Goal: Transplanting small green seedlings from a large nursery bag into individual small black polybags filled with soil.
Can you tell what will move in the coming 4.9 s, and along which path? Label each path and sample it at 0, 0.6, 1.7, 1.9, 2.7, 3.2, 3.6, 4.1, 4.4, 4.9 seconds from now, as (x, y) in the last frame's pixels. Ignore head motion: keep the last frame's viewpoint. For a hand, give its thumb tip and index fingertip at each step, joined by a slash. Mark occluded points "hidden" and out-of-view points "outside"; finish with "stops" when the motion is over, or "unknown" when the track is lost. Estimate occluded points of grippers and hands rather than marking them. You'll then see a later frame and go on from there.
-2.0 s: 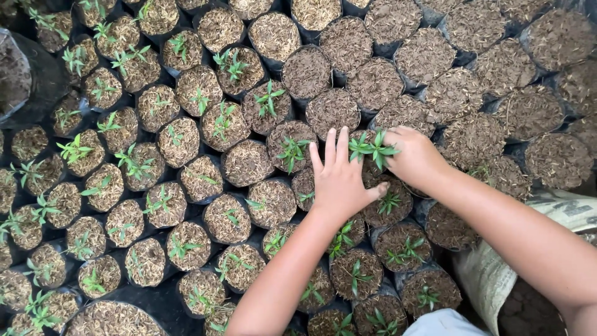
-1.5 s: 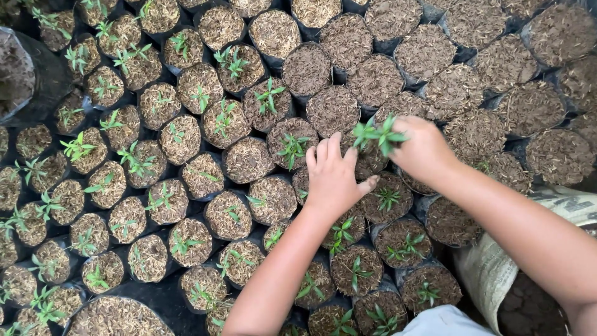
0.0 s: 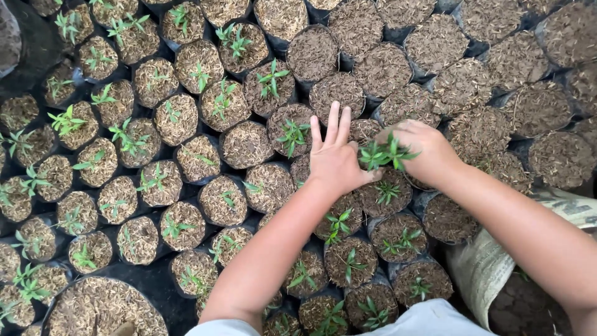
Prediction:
green seedling with two leafy tops: (385, 154) (364, 159) (368, 151) (370, 152) (370, 160) stops
small green seedling with narrow leaves: (479, 167) (479, 167) (479, 167) (479, 167) (479, 167) (479, 167) (467, 167) (474, 124) (438, 75) (394, 66)
left hand: (380, 171)/(351, 145) (348, 170)/(350, 135) (352, 159)/(354, 137) (352, 148)/(352, 137) (354, 148)/(351, 157) (355, 174)/(346, 147) (331, 206)/(321, 187) (330, 162)/(324, 149) (333, 137)/(329, 115) (343, 129)/(327, 114)
right hand: (381, 149)/(385, 142) (375, 150)/(370, 144) (385, 157)/(379, 141) (383, 150)/(379, 142) (372, 142)/(375, 151) (479, 145)/(477, 124) (493, 204)/(515, 196) (472, 162)/(473, 161) (416, 110)/(412, 107) (371, 85)/(366, 84)

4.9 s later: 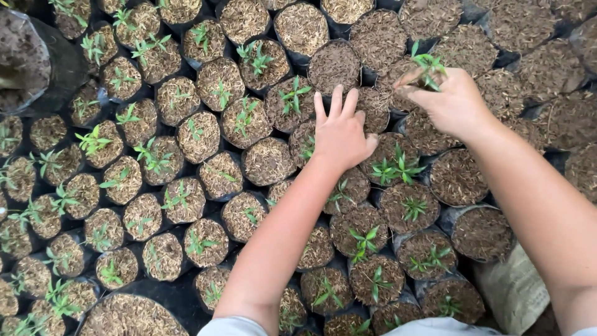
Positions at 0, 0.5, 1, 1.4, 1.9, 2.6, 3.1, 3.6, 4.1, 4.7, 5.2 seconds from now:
small green seedling with narrow leaves: (427, 68) (421, 71) (444, 72) (450, 72) (445, 77) (371, 100) (367, 102) (362, 104) (362, 112) (363, 108) (358, 109)
left hand: (372, 136)/(354, 120) (377, 139)/(356, 118) (388, 142)/(352, 129) (387, 137)/(348, 127) (383, 138)/(350, 126) (380, 135)/(354, 116) (356, 140)/(347, 109) (343, 120)/(344, 102) (350, 113)/(346, 117) stops
right hand: (406, 92)/(400, 90) (399, 95)/(395, 89) (414, 98)/(411, 95) (418, 99)/(414, 92) (418, 100)/(415, 96) (367, 109)/(371, 101) (376, 110)/(370, 102) (378, 123)/(362, 92) (376, 122)/(372, 105) (376, 117)/(371, 101) (372, 124)/(376, 114)

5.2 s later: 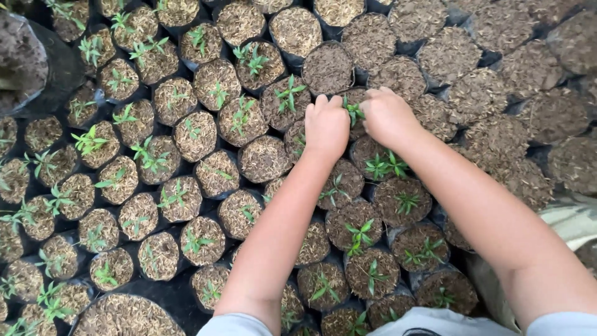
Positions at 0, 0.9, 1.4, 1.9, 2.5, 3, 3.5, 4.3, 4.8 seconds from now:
small green seedling with narrow leaves: (353, 111) (374, 125) (374, 125) hidden hidden hidden hidden hidden hidden
left hand: (343, 112)/(340, 122) (334, 265)/(325, 242) (364, 286)/(356, 262) (344, 276)/(333, 259) (341, 289)/(335, 269) (371, 326)/(369, 304) outside outside outside/(422, 330)
right hand: (366, 126)/(370, 117) (587, 273)/(596, 227) outside/(586, 264) (570, 287)/(563, 267) (564, 281)/(550, 277) (560, 321)/(556, 322) outside outside/(451, 322) outside

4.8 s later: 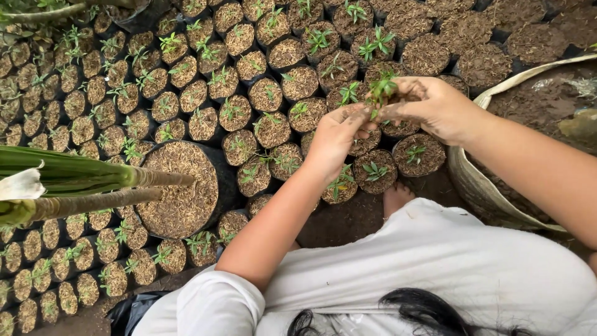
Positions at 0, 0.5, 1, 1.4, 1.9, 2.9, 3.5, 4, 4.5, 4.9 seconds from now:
small yellow-green seedling with muddy roots: (382, 91) (382, 111) (380, 109) (382, 105) (386, 103) (386, 108) (376, 119) (372, 109) (383, 105) (381, 107)
left hand: (367, 111)/(371, 108) (368, 119)/(369, 114) (371, 128)/(367, 120) (372, 126)/(371, 120) (377, 120)/(374, 122) (373, 129)/(367, 123) (368, 128)/(368, 121) (364, 125)/(364, 121) (370, 124)/(369, 120) (369, 127)/(369, 121)
right hand: (390, 109)/(379, 98) (390, 114)/(383, 108) (392, 122)/(390, 115) (394, 116)/(390, 115) (396, 115)/(389, 119) (397, 120)/(389, 120) (396, 132)/(381, 116) (385, 130)/(380, 118) (391, 119)/(385, 113) (392, 119)/(388, 106)

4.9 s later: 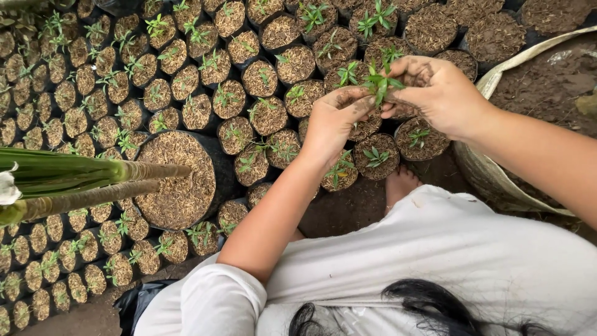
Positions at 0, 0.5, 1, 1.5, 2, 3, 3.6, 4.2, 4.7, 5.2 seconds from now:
small yellow-green seedling with muddy roots: (381, 83) (423, 6) outside outside outside outside outside outside outside outside
left hand: (369, 103)/(369, 97) (405, 30)/(407, 21) (326, 1)/outside outside outside outside outside outside outside outside
right hand: (395, 93)/(390, 79) (427, 12)/(434, 2) outside outside outside outside outside outside outside outside

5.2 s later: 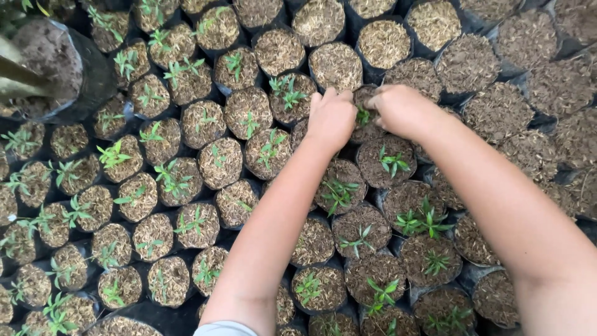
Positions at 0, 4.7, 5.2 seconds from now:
left hand: (352, 115)/(351, 114) outside outside
right hand: (379, 123)/(374, 109) outside outside

